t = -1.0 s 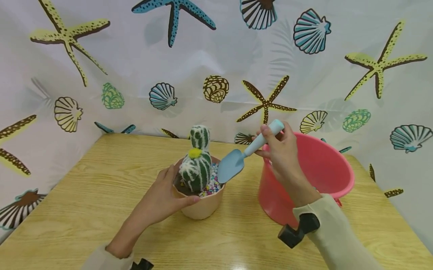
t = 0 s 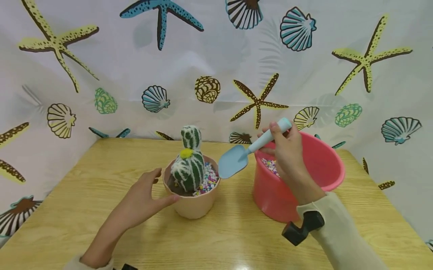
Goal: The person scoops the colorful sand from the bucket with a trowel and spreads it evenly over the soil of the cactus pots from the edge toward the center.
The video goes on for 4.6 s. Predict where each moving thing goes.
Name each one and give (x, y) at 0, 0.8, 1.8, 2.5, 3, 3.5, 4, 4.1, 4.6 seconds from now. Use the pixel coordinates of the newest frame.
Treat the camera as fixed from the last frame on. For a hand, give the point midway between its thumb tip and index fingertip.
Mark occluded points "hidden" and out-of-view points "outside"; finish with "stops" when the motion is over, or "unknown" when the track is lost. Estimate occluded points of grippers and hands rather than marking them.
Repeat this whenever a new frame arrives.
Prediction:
light blue plastic trowel: (252, 149) (271, 148) (303, 136) (318, 143) (320, 149) (315, 153) (316, 155) (316, 155) (308, 152)
left hand: (164, 176) (167, 192) (201, 183) (225, 170) (234, 165) (245, 162) (251, 157) (252, 156) (254, 155)
right hand: (256, 124) (279, 124) (312, 117) (318, 122) (315, 126) (299, 128) (300, 137) (300, 136) (295, 132)

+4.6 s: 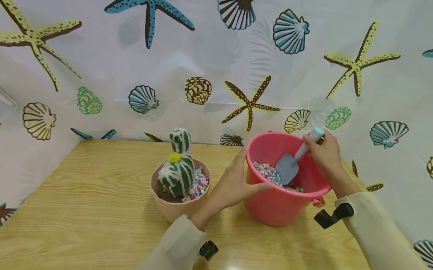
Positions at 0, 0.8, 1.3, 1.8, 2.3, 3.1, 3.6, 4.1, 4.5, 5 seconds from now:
light blue plastic trowel: (298, 155) (285, 150) (285, 154) (292, 155) (295, 158) (289, 156) (293, 154) (295, 150) stops
right hand: (286, 135) (277, 129) (281, 129) (287, 130) (286, 132) (290, 133) (298, 133) (301, 131) (302, 131) (303, 128)

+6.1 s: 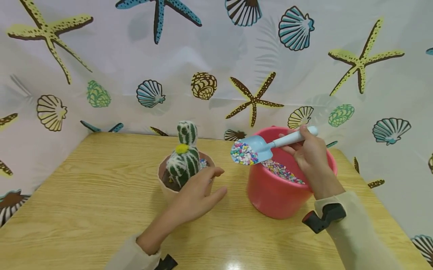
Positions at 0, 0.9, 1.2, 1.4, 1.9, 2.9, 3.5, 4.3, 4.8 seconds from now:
light blue plastic trowel: (271, 145) (253, 149) (250, 150) (249, 149) (248, 151) (250, 150) (249, 150) (248, 148) (247, 146)
left hand: (213, 174) (183, 187) (173, 185) (168, 177) (166, 168) stops
right hand: (281, 125) (263, 128) (260, 128) (260, 128) (260, 128) (261, 128) (259, 129) (256, 127) (252, 126)

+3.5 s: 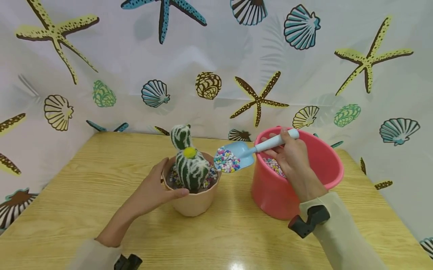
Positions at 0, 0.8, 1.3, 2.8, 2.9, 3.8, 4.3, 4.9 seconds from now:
light blue plastic trowel: (254, 150) (253, 148) (252, 146) (242, 142) (238, 146) (242, 148) (258, 145) (275, 141)
right hand: (264, 129) (261, 127) (257, 125) (241, 119) (237, 123) (243, 125) (259, 122) (281, 117)

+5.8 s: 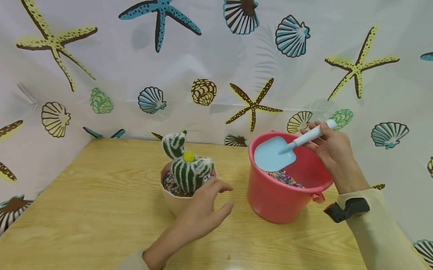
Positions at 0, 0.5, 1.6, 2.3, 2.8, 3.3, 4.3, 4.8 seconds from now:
light blue plastic trowel: (293, 145) (302, 146) (302, 153) (289, 149) (281, 146) (285, 152) (287, 153) (289, 156)
left hand: (221, 190) (233, 169) (250, 159) stops
right hand: (297, 122) (306, 124) (288, 131) (279, 128) (275, 125) (280, 126) (279, 128) (288, 131)

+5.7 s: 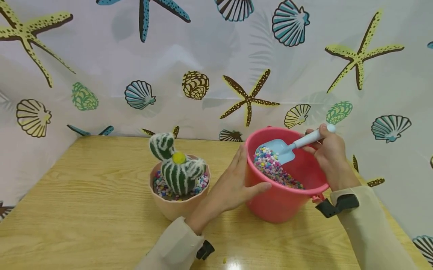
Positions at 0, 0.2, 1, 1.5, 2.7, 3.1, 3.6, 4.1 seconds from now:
light blue plastic trowel: (293, 146) (293, 144) (292, 144) (282, 142) (254, 147) (250, 148) stops
left hand: (242, 158) (241, 160) (235, 177) (216, 189) (160, 186) (155, 177) (162, 175) (163, 174)
right hand: (299, 125) (299, 124) (300, 124) (290, 123) (265, 126) (261, 128) stops

